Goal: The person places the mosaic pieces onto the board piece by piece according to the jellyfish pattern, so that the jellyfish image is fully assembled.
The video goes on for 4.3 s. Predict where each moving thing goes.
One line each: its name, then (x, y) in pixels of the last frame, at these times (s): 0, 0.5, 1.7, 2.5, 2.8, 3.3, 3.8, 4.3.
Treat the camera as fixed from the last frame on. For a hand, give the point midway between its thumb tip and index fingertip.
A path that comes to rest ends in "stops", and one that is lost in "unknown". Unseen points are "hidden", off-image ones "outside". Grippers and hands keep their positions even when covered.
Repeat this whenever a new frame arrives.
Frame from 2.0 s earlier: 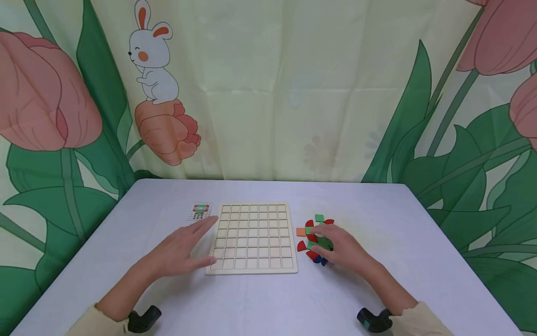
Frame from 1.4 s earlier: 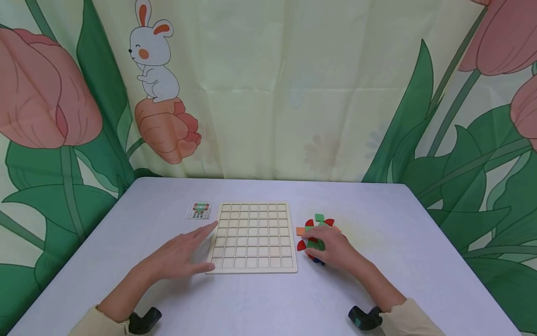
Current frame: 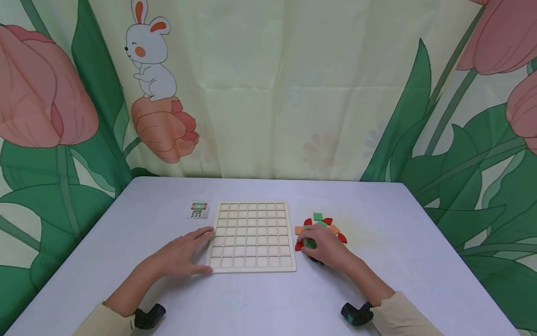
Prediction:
red quarter-circle mosaic piece: (299, 246) (298, 245) (284, 232) (272, 225) (269, 224) (260, 222) (255, 220) (249, 218)
right hand: (301, 248) (302, 248) (287, 234) (275, 227) (272, 225) (263, 222) (258, 221) (253, 220)

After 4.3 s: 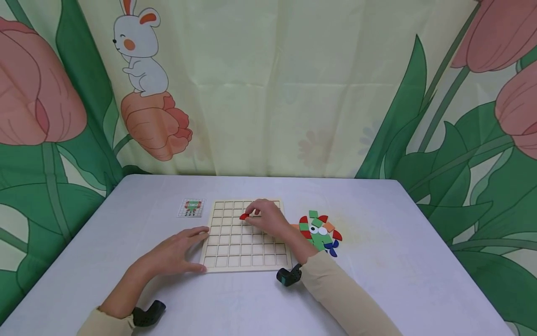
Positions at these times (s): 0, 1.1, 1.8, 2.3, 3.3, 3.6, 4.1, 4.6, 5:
red quarter-circle mosaic piece: (244, 217) (234, 216) (229, 214) stops
right hand: (248, 218) (238, 217) (233, 215) (231, 215) (243, 212) (249, 213) (260, 213) (272, 212) (284, 212)

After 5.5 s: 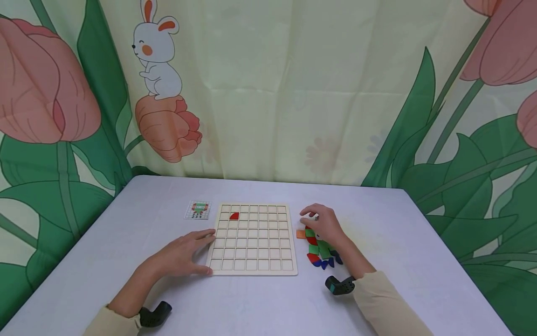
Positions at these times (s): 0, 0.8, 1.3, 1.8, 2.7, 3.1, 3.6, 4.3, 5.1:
green square mosaic piece: hidden (319, 220) (317, 221) (309, 219) (287, 220) (280, 220) (268, 220) (255, 219) (250, 219)
right hand: (303, 218) (326, 219) (321, 222) (312, 220) (290, 222) (284, 221) (272, 221) (259, 220) (254, 221)

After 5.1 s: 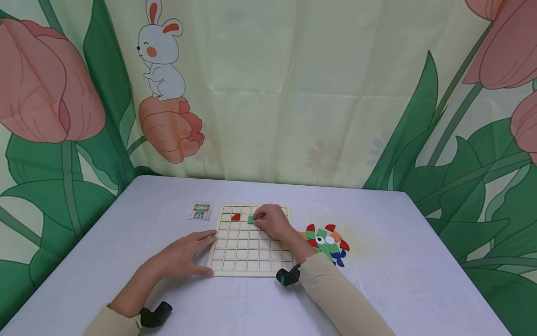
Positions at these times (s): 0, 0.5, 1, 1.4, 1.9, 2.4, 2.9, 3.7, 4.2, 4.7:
green square mosaic piece: (322, 233) (322, 233) (322, 233) (322, 233) (322, 233) hidden hidden (322, 233) (319, 230) (306, 227)
right hand: (256, 222) (250, 220) (249, 220) (258, 220) (270, 222) (289, 222) (314, 224) (325, 236) (323, 233) (310, 230)

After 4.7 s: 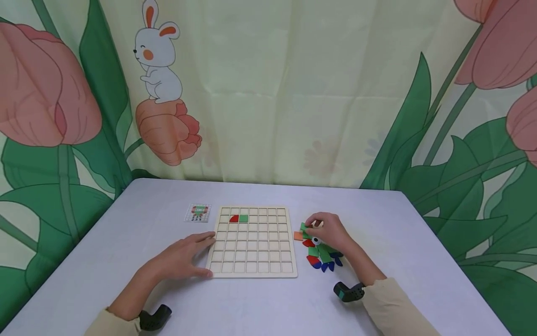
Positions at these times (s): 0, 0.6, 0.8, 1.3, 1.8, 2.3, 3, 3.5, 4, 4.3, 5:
green square mosaic piece: (304, 228) (294, 226) (290, 224) (286, 223) (281, 221) (272, 221) (262, 220) (254, 219) stops
right hand: (308, 230) (297, 228) (294, 227) (291, 226) (286, 224) (276, 224) (267, 222) (260, 219) (258, 219) (264, 220) (280, 222)

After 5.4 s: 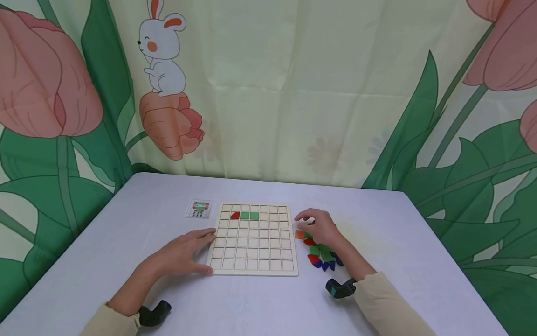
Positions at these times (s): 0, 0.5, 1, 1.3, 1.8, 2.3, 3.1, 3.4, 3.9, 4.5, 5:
green square mosaic piece: hidden (308, 234) (309, 233) (309, 234) (308, 235) (303, 229) (285, 222) (278, 220) (269, 218) (263, 216) (264, 217)
right hand: (298, 225) (311, 232) (311, 233) (312, 235) (312, 236) (306, 231) (287, 223) (280, 221) (273, 219) (268, 218) (283, 217)

